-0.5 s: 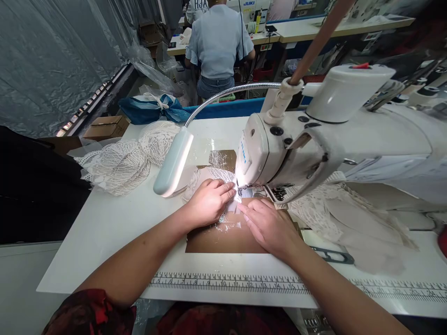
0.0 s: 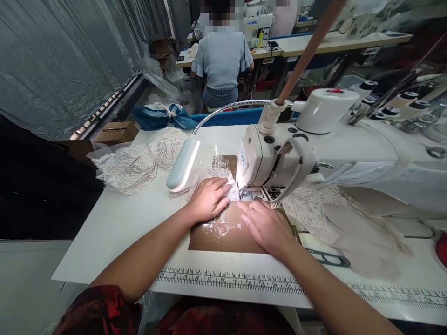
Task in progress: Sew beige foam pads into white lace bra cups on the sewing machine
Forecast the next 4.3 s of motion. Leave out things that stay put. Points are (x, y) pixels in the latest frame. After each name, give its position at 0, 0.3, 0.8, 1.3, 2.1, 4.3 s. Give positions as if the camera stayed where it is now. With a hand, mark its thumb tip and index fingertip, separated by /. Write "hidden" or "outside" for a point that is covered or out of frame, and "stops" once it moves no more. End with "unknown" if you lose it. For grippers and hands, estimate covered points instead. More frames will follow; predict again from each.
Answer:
white lace bra cup with beige foam pad: (213, 183) (212, 185) (224, 232) (223, 234) (227, 263) (228, 269)
black thread snips: (330, 259) (330, 259) (305, 254) (305, 253) (251, 233) (247, 231)
left hand: (229, 199)/(232, 188) (217, 192)/(223, 189) (224, 218)/(225, 190) (221, 216)/(223, 208) (233, 235)/(238, 230) (239, 239)/(239, 237)
right hand: (246, 214)/(238, 204) (261, 234)/(248, 217) (324, 263)/(302, 247) (329, 267)/(302, 245) (241, 237)/(234, 222) (235, 231)/(232, 211)

